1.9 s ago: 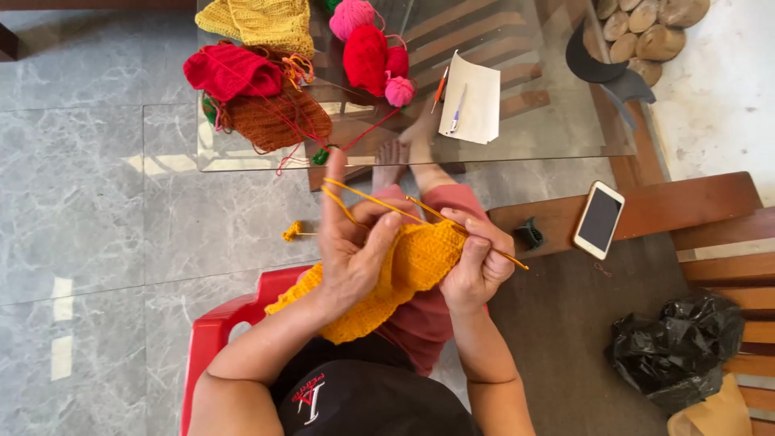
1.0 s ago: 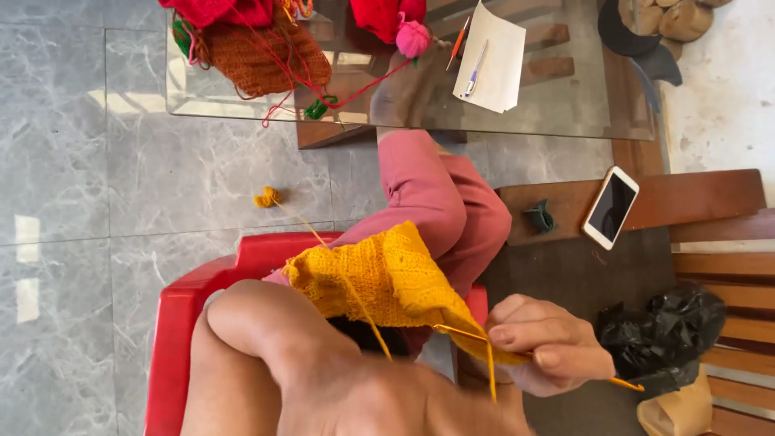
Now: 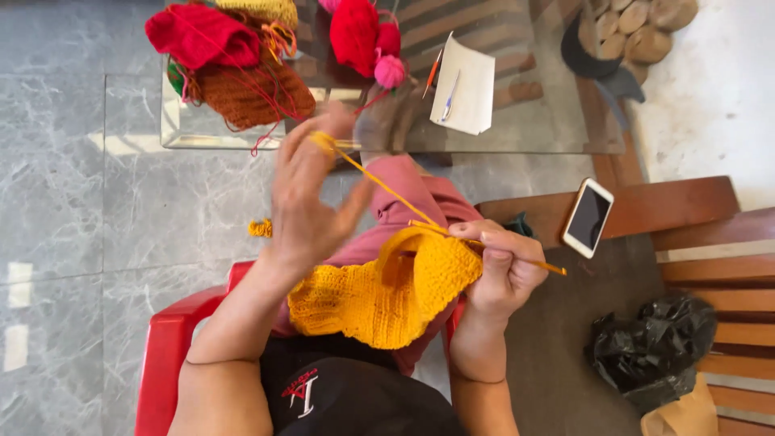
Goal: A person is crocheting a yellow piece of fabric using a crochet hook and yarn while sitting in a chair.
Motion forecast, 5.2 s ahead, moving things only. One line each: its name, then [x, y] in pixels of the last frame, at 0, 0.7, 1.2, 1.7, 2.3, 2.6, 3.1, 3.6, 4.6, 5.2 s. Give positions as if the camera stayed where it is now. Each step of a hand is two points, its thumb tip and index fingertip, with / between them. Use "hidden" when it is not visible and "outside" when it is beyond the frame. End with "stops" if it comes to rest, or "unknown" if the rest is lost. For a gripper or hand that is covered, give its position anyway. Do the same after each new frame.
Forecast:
yellow crocheted fabric piece: [385, 291] [389, 293] [399, 296] [392, 307] [382, 303] [391, 297] [373, 299] [370, 304] [371, 301] [370, 296]
gold crochet hook: [488, 247] [489, 229] [492, 231] [482, 275] [479, 239] [496, 226] [505, 234] [500, 253] [471, 272] [489, 283]
left hand: [370, 169]/[349, 131] [424, 223]/[399, 241] [463, 255]/[455, 162] [465, 252]/[444, 165] [442, 254]/[450, 182] [438, 246]/[448, 189] [423, 236]/[439, 189] [416, 243]/[429, 234] [431, 240]/[432, 185] [428, 232]/[432, 199]
right hand: [501, 249]/[484, 236] [517, 225]/[501, 221] [527, 232]/[507, 226] [470, 288]/[477, 277] [500, 242]/[476, 227] [533, 228]/[508, 225] [540, 237]/[513, 230] [514, 255]/[492, 242] [475, 303]/[469, 271] [502, 308]/[494, 276]

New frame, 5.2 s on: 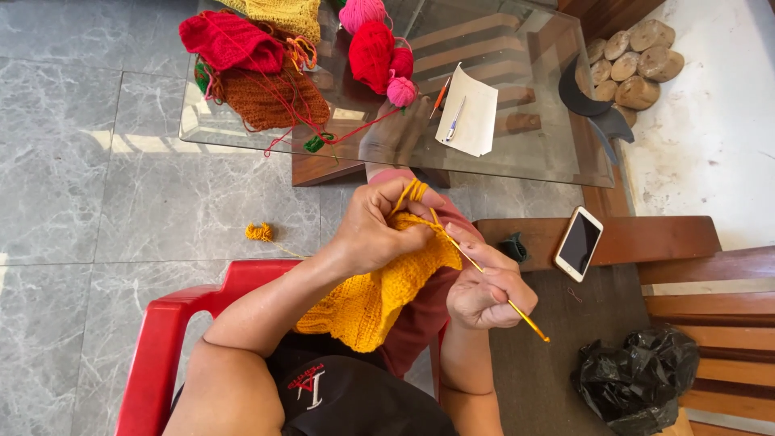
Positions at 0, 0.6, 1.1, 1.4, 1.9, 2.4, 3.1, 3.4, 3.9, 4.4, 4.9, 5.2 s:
yellow crocheted fabric piece: [375, 291] [386, 286] [398, 290] [431, 274] [460, 288] [423, 252] [430, 281] [425, 288] [417, 298] [412, 289] [403, 287] [405, 286]
gold crochet hook: [490, 281] [485, 236] [502, 241] [510, 223] [500, 206] [495, 195] [512, 244] [497, 242] [479, 256] [506, 251] [514, 269] [509, 283]
left hand: [434, 233]/[440, 202] [442, 237]/[442, 197] [404, 189]/[382, 201] [432, 296]/[411, 239] [369, 258]/[389, 238] [426, 157]/[420, 180] [415, 201]/[406, 214] [437, 263]/[443, 142] [452, 236]/[415, 153] [451, 246]/[419, 145] [442, 245]/[438, 152] [439, 243]/[444, 160]
right hand: [502, 303]/[494, 276] [507, 240]/[483, 234] [532, 237]/[511, 236] [550, 216]/[527, 214] [620, 225]/[619, 226] [511, 186]/[499, 193] [537, 241]/[518, 240] [521, 238]/[503, 238] [459, 252]/[459, 239] [527, 262]/[495, 246] [534, 279]/[510, 266] [520, 291]/[502, 275]

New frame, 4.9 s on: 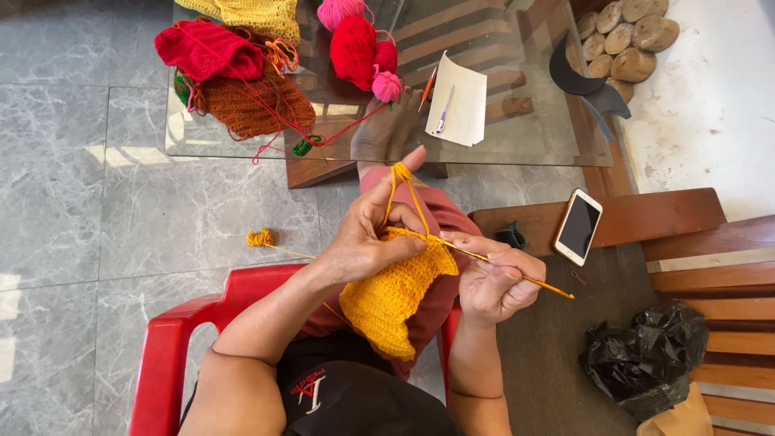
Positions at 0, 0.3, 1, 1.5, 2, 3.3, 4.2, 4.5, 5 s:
yellow crocheted fabric piece: [390, 291] [392, 291] [405, 293] [400, 294] [398, 289] [405, 293] [394, 293] stops
gold crochet hook: [501, 265] [498, 279] [479, 255] [459, 236] [487, 250] [473, 239] [493, 280] [498, 281] [494, 290]
left hand: [427, 246]/[416, 152] [425, 244]/[423, 159] [441, 248]/[419, 161] [439, 237]/[399, 149] [435, 226]/[409, 149] [439, 235]/[397, 155] [422, 237]/[410, 155] [426, 244]/[421, 160] [423, 246]/[432, 175]
right hand: [521, 274]/[497, 262] [508, 288]/[491, 271] [494, 266]/[473, 247] [459, 247]/[451, 231] [492, 259]/[480, 241] [486, 253]/[469, 236] [500, 298]/[487, 276] [512, 295]/[494, 279] [503, 311]/[489, 287]

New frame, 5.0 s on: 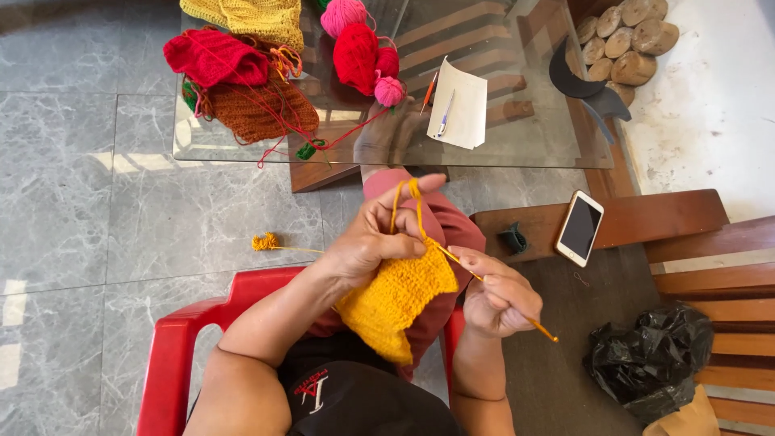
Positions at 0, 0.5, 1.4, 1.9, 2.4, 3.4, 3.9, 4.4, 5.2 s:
gold crochet hook: [494, 289] [506, 274] [504, 247] [504, 252] [491, 279] [481, 243] [496, 242] [494, 264] [479, 233]
left hand: [424, 247]/[432, 178] [420, 250]/[439, 193] [443, 253]/[445, 188] [438, 248]/[442, 184] [420, 247]/[437, 192] [438, 238]/[427, 178] [429, 245]/[427, 172] [410, 262]/[442, 212] [444, 243]/[431, 176]
right hand: [503, 309]/[489, 286] [523, 280]/[505, 273] [529, 253]/[509, 248] [523, 260]/[504, 249] [492, 288]/[485, 274] [495, 247]/[478, 243] [520, 249]/[499, 242] [513, 277]/[496, 267] [502, 232]/[488, 227]

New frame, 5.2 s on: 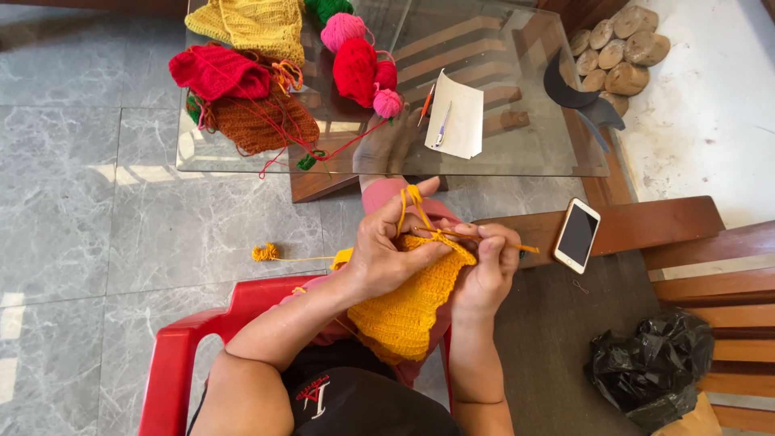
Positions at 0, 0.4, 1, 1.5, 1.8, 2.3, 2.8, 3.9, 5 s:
yellow crocheted fabric piece: [406, 300] [404, 309] [400, 300] [396, 299] [393, 299] [391, 303] [390, 301] [404, 300] [406, 305]
gold crochet hook: [477, 239] [456, 250] [468, 258] [471, 272] [461, 278] [490, 283] [489, 285] [468, 282] [460, 250]
left hand: [442, 248]/[429, 183] [441, 245]/[423, 178] [427, 238]/[411, 170] [420, 234]/[414, 178] [421, 240]/[422, 181] [421, 241]/[432, 226] [420, 245]/[429, 211] [437, 234]/[431, 188] [444, 245]/[422, 183]
right hand: [499, 238]/[486, 233] [455, 256]/[453, 247] [473, 276]/[464, 256] [475, 297]/[470, 275] [463, 311]/[463, 292] [499, 299]/[486, 282] [497, 301]/[486, 284] [456, 289]/[449, 279] [446, 260]/[452, 246]

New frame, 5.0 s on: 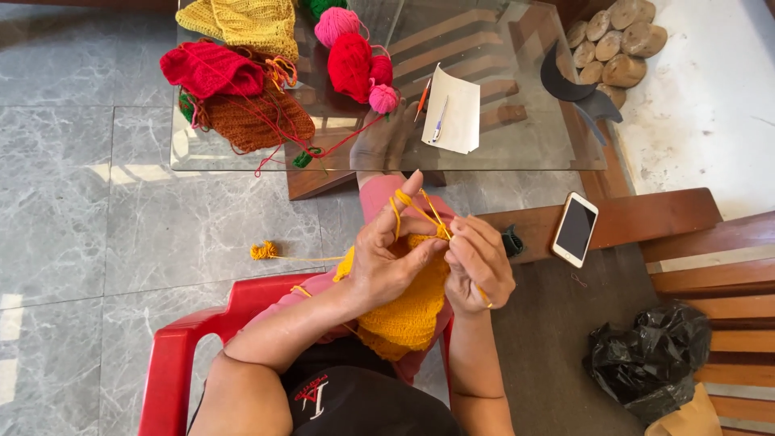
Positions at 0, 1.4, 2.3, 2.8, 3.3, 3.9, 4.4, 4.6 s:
gold crochet hook: [457, 247] [477, 249] [488, 258] [475, 255] [474, 251] [478, 239] [484, 237] [486, 237]
left hand: [440, 242]/[418, 180] [439, 248]/[443, 230] [462, 254]/[438, 169] [452, 242]/[433, 175] [442, 241]/[410, 167] [432, 242]/[400, 160] [428, 247]/[410, 170] [428, 249]/[414, 175]
right hand: [443, 257]/[449, 243] [480, 266]/[475, 246] [500, 276]/[488, 260] [482, 268]/[470, 251] [490, 262]/[475, 247] [507, 243]/[490, 237] [510, 237]/[505, 226] [509, 235]/[508, 220]

